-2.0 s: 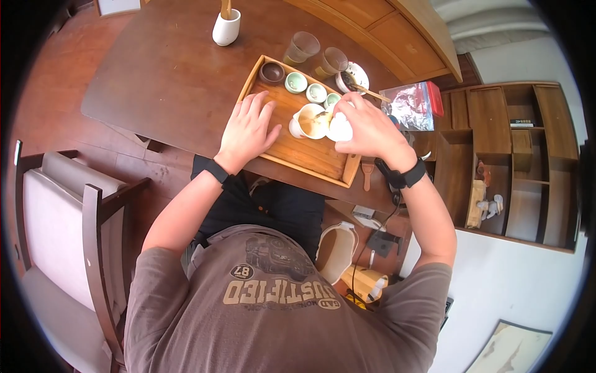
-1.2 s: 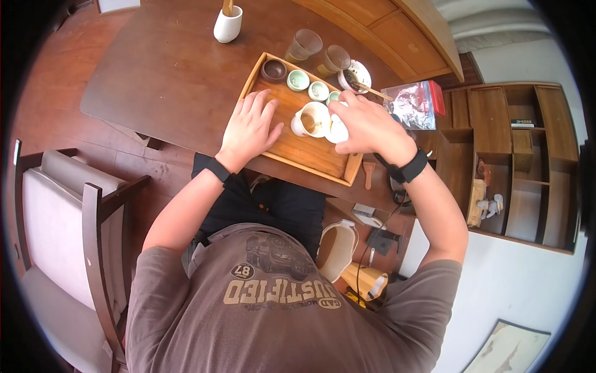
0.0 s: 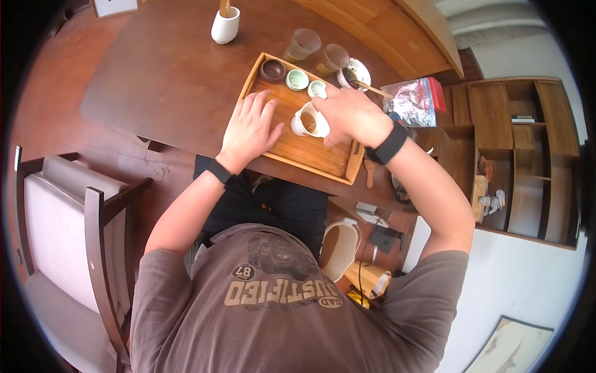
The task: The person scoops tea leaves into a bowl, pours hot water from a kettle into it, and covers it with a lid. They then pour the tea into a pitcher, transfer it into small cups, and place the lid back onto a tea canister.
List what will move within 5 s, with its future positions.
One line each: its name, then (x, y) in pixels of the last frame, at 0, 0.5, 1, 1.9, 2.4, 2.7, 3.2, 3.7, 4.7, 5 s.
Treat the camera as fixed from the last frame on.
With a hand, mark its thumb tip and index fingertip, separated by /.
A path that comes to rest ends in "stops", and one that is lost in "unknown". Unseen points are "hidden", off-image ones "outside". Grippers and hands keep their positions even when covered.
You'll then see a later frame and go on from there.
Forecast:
white lidded gaiwan: (323, 121) (327, 119) (332, 122) (342, 128) (340, 129) (348, 125) (358, 146) (358, 149) (367, 155) (358, 149)
left hand: (279, 123)/(274, 100) (279, 122)/(274, 98) (279, 124)/(274, 98) (281, 124)/(275, 99) (280, 123)/(275, 98) (280, 123)/(275, 98) (282, 125)/(279, 100) (283, 124)/(281, 100) (345, 162)/(365, 141) (349, 158)/(375, 135)
right hand: (332, 139)/(323, 109) (333, 139)/(325, 107) (331, 134)/(324, 101) (329, 141)/(322, 109) (329, 137)/(330, 114) (340, 140)/(340, 111) (340, 155)/(358, 128) (345, 151)/(358, 141) (396, 171)/(388, 168) (390, 179)/(381, 181)

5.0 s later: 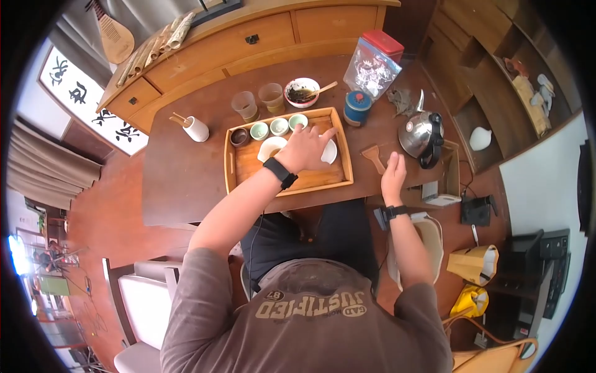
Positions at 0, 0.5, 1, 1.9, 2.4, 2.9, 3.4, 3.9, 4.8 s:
white lidded gaiwan: (325, 150) (323, 126) (203, 148) (198, 172) stops
blue ceramic teapot: (356, 111) (356, 111) (356, 111) (356, 111) (356, 111) (360, 106) (362, 108) (341, 138) (314, 156)
blue lid with red knob: (359, 100) (359, 100) (357, 99) (366, 91) (383, 109) (384, 131) (385, 137) (382, 139) (357, 144)
blue tea infuser cup: hidden hidden hidden (358, 102) (358, 102) (362, 102) (364, 106) (341, 135) (314, 154)
left hand: (326, 161)/(334, 127) (318, 145)/(329, 109) (209, 160)/(207, 132) (204, 183)/(197, 156) (355, 148)/(348, 110) (365, 119)/(353, 88) (368, 120)/(358, 92) (347, 152)/(338, 118) (313, 170)/(299, 136)
right hand: (393, 153)/(390, 161) (385, 156)/(385, 164) (356, 96)/(362, 91) (367, 86)/(371, 87) (389, 101)/(387, 102) (390, 123)/(389, 125) (392, 129)/(392, 131) (387, 132)/(386, 134) (357, 142)/(359, 136)

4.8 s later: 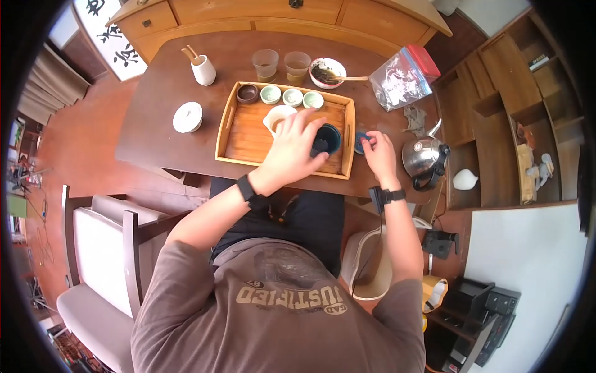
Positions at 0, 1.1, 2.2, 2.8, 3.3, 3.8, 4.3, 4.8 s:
white tea pitcher: (278, 119) (344, 127) (353, 136) (350, 133) (350, 130) (342, 127) (332, 130) (341, 124)
left hand: (320, 155)/(321, 116) (337, 150)/(340, 92) (264, 147)/(258, 130) stops
right hand: (365, 141)/(368, 136) (319, 145)/(346, 109) (346, 153)/(358, 118) (350, 153)/(353, 116) (357, 150)/(349, 109) (355, 141)/(333, 104) (349, 141)/(323, 107) (357, 139)/(333, 101)

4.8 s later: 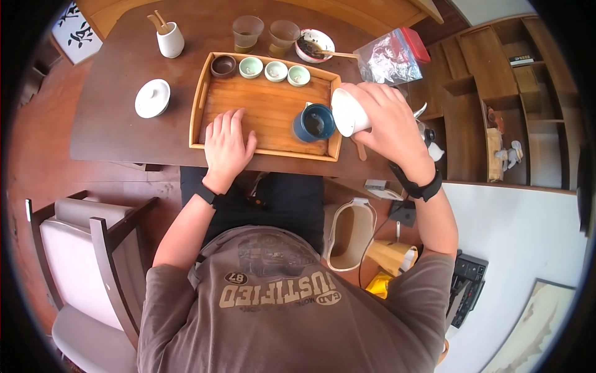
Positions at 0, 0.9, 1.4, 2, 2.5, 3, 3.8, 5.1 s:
white tea pitcher: (350, 112) (373, 93) stops
blue lid with red knob: hidden (349, 122) (349, 122) (346, 121) (372, 102) (369, 89) (321, 120) (337, 114)
blue tea infuser cup: (318, 121) (318, 121) (318, 121) (318, 121) (318, 121) (318, 121) (318, 121) (331, 116)
right hand: (362, 127)/(345, 86) (357, 95)/(387, 87) (367, 103)/(390, 92) (347, 123)/(350, 119) (374, 101)/(378, 97) (372, 86)/(376, 84) (324, 123)/(329, 117) (327, 132)/(338, 91)

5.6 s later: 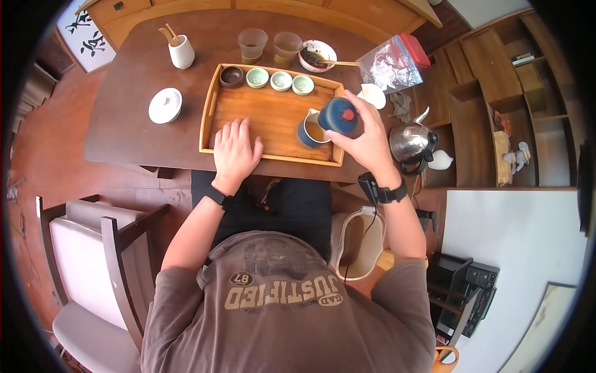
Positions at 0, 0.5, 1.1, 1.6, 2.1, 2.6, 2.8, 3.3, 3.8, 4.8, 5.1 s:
blue ceramic teapot: (313, 131) (313, 131) (313, 131) (313, 131) (313, 131) (313, 131) (313, 131) (313, 131) (313, 131) (328, 109) (325, 93)
blue lid with red knob: (344, 115) (337, 120) (390, 86) (376, 94) (376, 95) (387, 85) (345, 116) (324, 124) (324, 124) (329, 94) (319, 76)
blue tea infuser cup: (335, 117) (329, 123) (383, 89) (372, 96) stops
left hand: (256, 138)/(248, 118) (256, 138)/(248, 119) (257, 137)/(248, 119) (256, 137)/(248, 119) (256, 137)/(249, 119) (256, 138)/(249, 120) (256, 138)/(249, 120) (257, 137)/(251, 118) (257, 137)/(252, 118) (224, 138)/(215, 123) (190, 132)/(179, 122)
right hand: (330, 135)/(343, 94) (324, 140)/(336, 99) (375, 90)/(396, 73) (364, 99)/(382, 82) (373, 94)/(382, 88) (387, 87)/(391, 85) (349, 119)/(355, 113) (322, 130)/(329, 123) (318, 132)/(331, 115) (318, 117)/(336, 86) (318, 103)/(323, 70)

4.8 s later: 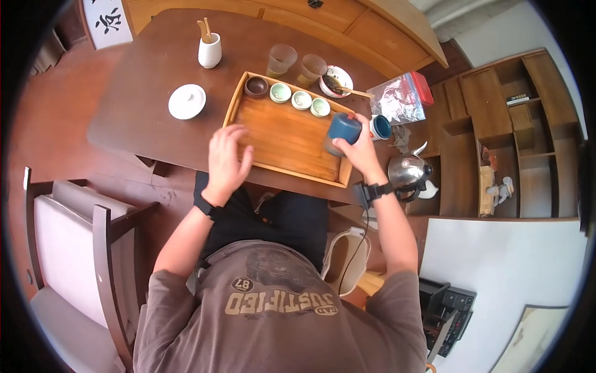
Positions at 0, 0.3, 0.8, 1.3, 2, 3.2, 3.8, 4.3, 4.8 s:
blue ceramic teapot: (343, 134) (342, 119) (340, 116) (341, 112) (342, 116) (344, 105) (327, 107) (320, 107) (318, 105)
blue lid with red knob: (347, 121) (341, 103) (337, 102) (336, 97) (337, 102) (342, 90) (326, 91) (317, 92) (313, 91)
left hand: (247, 147)/(244, 131) (212, 134)/(203, 121) (214, 133)/(205, 122) (215, 133)/(206, 122) (215, 133)/(206, 122) (214, 134)/(206, 121) (215, 130)/(208, 120) (241, 99)/(234, 85) (236, 98)/(235, 87)
right hand: (334, 140)/(354, 115) (337, 128)/(345, 98) (337, 123)/(338, 95) (337, 119)/(338, 93) (338, 124)/(340, 100) (338, 114)/(347, 88) (323, 116)/(330, 86) (317, 116)/(319, 88) (315, 111)/(316, 87)

